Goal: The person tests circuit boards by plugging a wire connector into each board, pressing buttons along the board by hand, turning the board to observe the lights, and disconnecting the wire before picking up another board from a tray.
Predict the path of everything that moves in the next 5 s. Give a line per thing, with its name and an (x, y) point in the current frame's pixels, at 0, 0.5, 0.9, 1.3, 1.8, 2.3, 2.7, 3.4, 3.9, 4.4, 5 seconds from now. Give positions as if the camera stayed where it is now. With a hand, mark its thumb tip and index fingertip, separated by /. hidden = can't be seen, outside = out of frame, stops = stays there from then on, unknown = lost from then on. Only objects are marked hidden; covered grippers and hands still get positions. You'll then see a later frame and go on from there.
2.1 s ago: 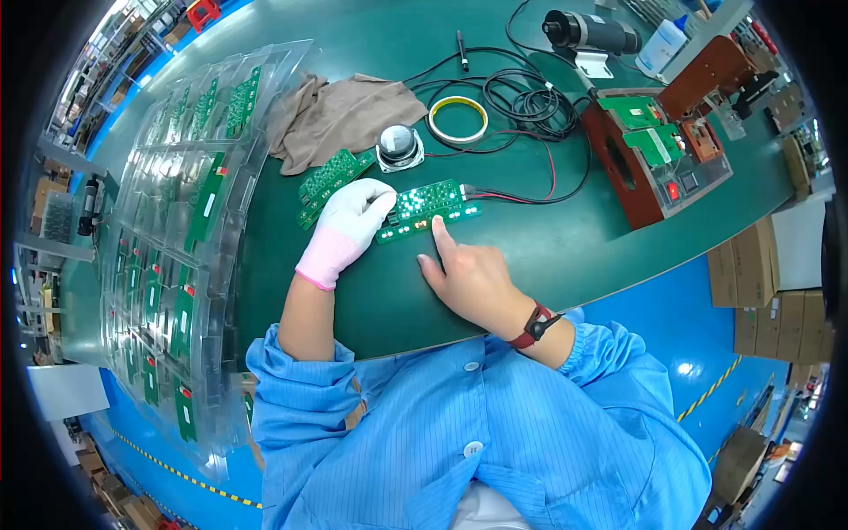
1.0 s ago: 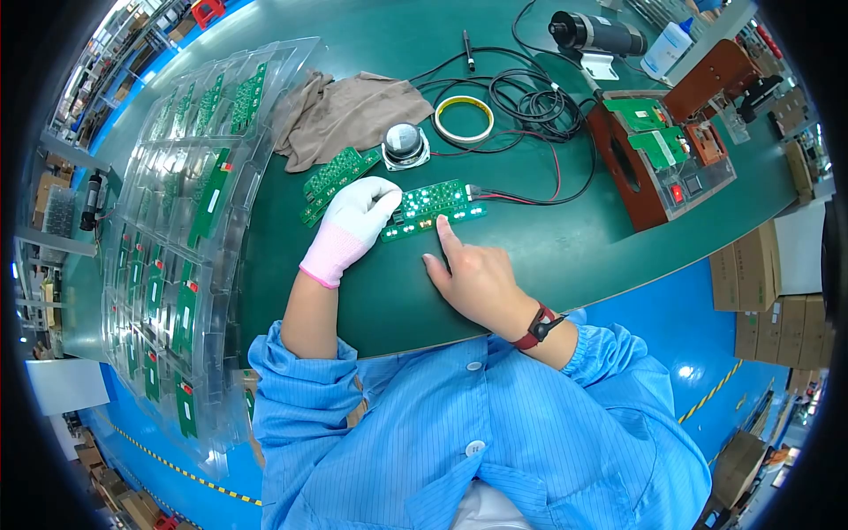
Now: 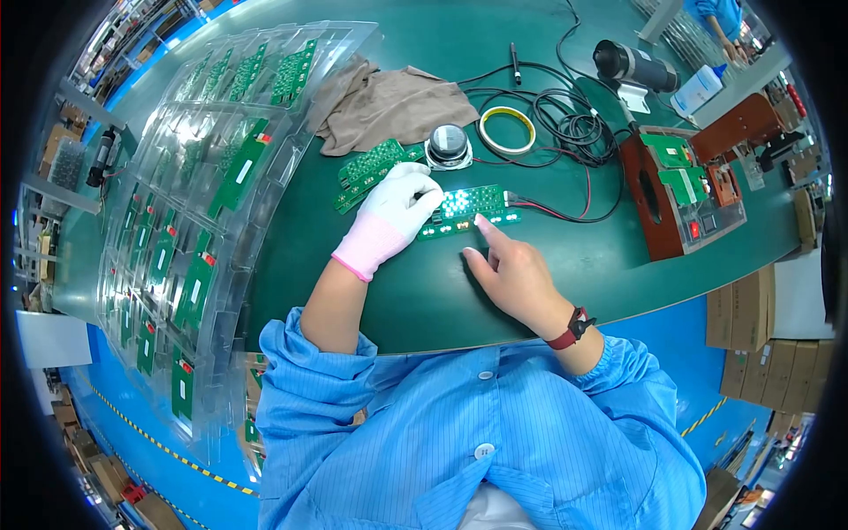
green LED circuit board: (468, 211) (469, 212) (467, 213) (467, 214) (468, 215) (467, 213) (468, 213) (468, 213) (470, 214) (473, 201) (433, 164)
red and black wire with white connector: (510, 199) (510, 199) (510, 199) (510, 199) (510, 199) (510, 199) (510, 199) (510, 199) (510, 199) (510, 199) (541, 180)
left hand: (438, 197)/(433, 198) (437, 197)/(434, 194) (437, 198)/(431, 198) (437, 201)/(433, 198) (437, 201)/(432, 199) (436, 200)/(433, 196) (436, 200)/(433, 198) (437, 199)/(433, 200) (436, 199)/(432, 198) (439, 191)/(437, 186) (390, 157)/(391, 154)
right hand: (468, 259)/(480, 221) (468, 258)/(481, 221) (468, 257)/(480, 222) (472, 253)/(479, 228) (474, 251)/(477, 229) (473, 251)/(476, 228) (474, 251)/(476, 227) (514, 248)/(515, 217) (676, 231)/(698, 219) (535, 208)/(535, 184) (540, 189)/(538, 188)

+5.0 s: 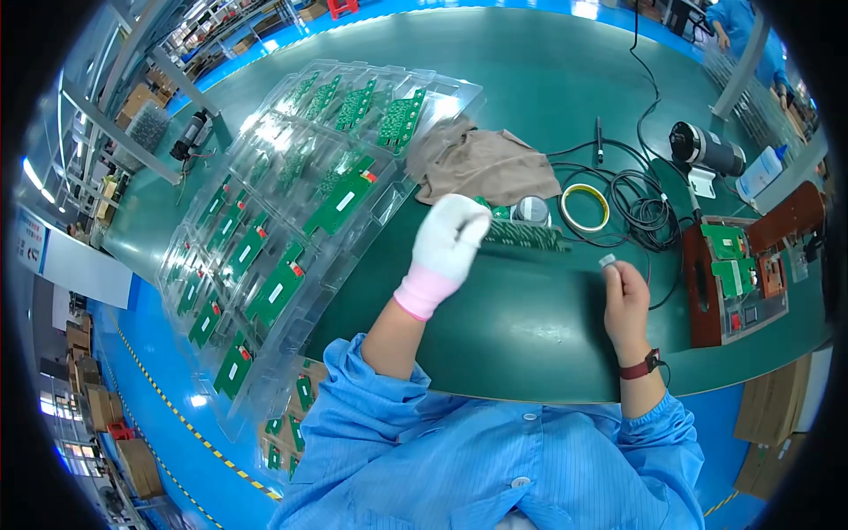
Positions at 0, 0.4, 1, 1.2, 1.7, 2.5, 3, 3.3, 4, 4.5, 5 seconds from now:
green LED circuit board: (518, 235) (486, 143) (293, 152) (294, 160) (303, 172) stops
green LED circuit board: (464, 218) (464, 218) (464, 218) (464, 218) (461, 221) (538, 281) (538, 288) (537, 286) (541, 280) stops
red and black wire with white connector: (607, 261) (591, 264) (581, 280) (582, 280) (578, 280) (589, 272) (581, 279) stops
left hand: (482, 222)/(483, 220) (429, 142)/(428, 139) (269, 158)/(266, 158) (269, 169)/(266, 169) (465, 230)/(455, 193) (542, 301)/(559, 259) (544, 307)/(557, 263) (543, 303)/(555, 260) (520, 261)/(526, 252) stops
right hand: (605, 269)/(603, 268) (592, 272)/(592, 273) (586, 291)/(588, 291) (587, 292)/(589, 291) (582, 290)/(586, 289) (588, 284)/(588, 290) (584, 288)/(587, 293) (594, 282)/(593, 287) (599, 276)/(600, 281) (712, 315)/(731, 296) (714, 338)/(739, 320)

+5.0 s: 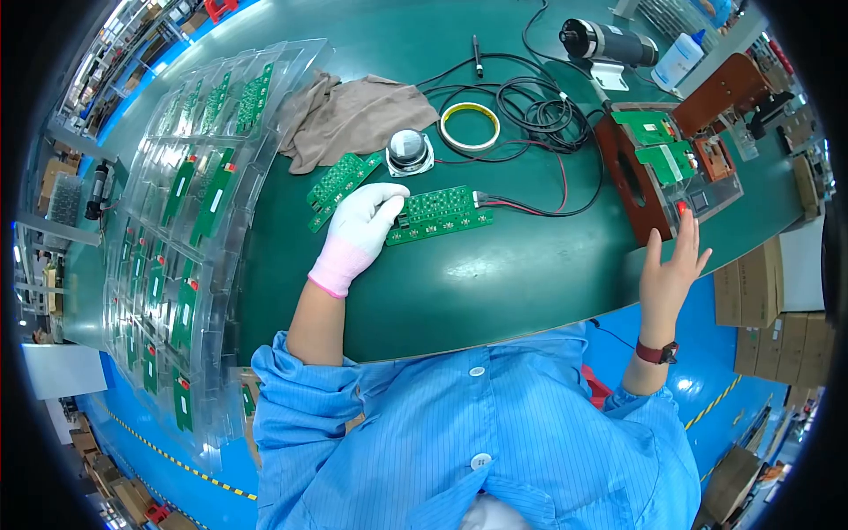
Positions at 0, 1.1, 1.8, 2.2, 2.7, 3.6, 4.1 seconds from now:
green LED circuit board: (439, 215) (441, 216) (460, 239) (457, 237) (466, 260) (471, 269) (451, 238)
red and black wire with white connector: (480, 199) (480, 199) (480, 199) (480, 199) (502, 244) (505, 250) (490, 219)
left hand: (398, 201)/(404, 193) (401, 201)/(402, 193) (416, 236)/(419, 226) (411, 241)/(419, 231) (424, 279)/(430, 271) (440, 307)/(451, 285) (411, 224)/(415, 222)

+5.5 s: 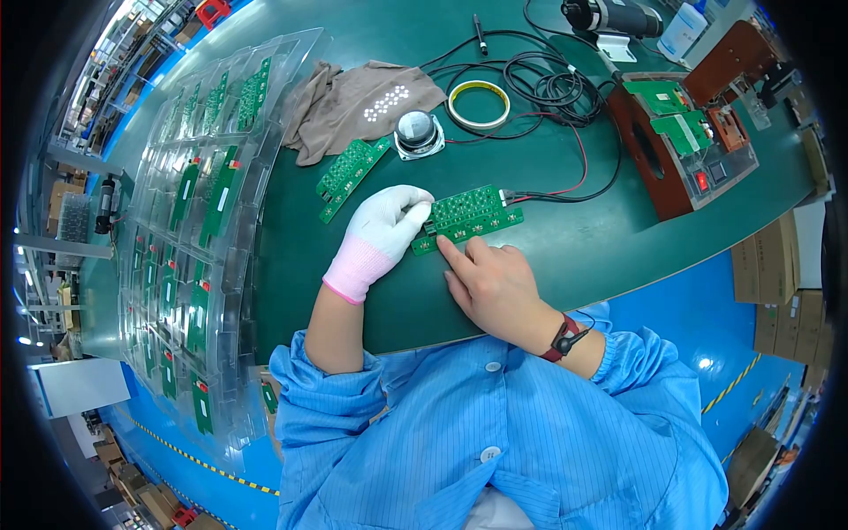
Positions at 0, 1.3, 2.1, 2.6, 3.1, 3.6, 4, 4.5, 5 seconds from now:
right hand: (453, 275)/(441, 240) (448, 274)/(441, 240) (459, 270)/(459, 235) (455, 271)/(458, 235) (465, 273)/(460, 254) (464, 273)/(462, 260) (464, 272)/(465, 262) unknown

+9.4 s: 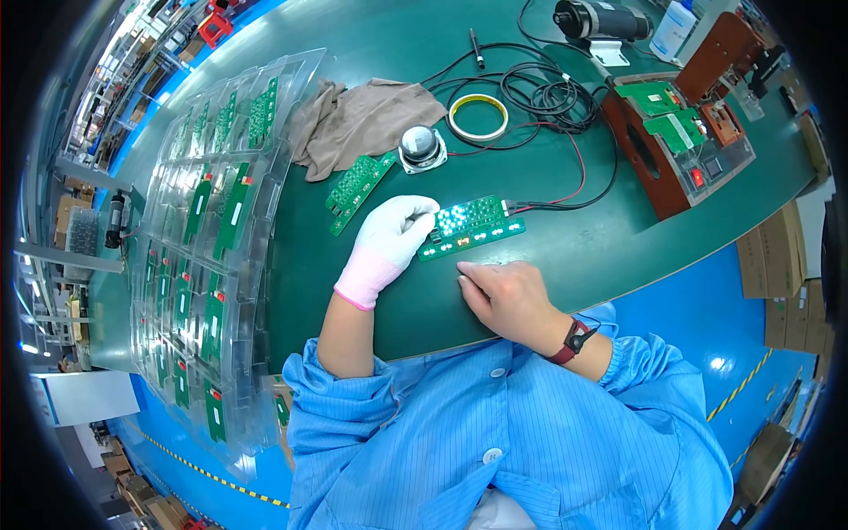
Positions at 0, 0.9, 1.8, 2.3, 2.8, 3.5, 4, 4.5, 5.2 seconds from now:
green LED circuit board: (469, 225) (469, 226) (470, 226) (470, 227) (470, 227) (471, 226) (470, 228) (471, 227) (448, 213)
left hand: (433, 219)/(432, 209) (432, 219)/(431, 209) (432, 218)/(432, 209) (432, 219)/(432, 210) (436, 222)/(433, 212) (435, 223)/(432, 210) (435, 225)/(432, 212) (435, 224)/(432, 211) (415, 209)/(417, 196)
right hand: (465, 282)/(464, 271) (472, 276)/(470, 267) (480, 265)/(478, 237) (483, 265)/(481, 239) (482, 265)/(480, 239) (488, 264)/(486, 232) (681, 188)/(699, 167) (663, 175)/(677, 153) (501, 208)/(506, 206)

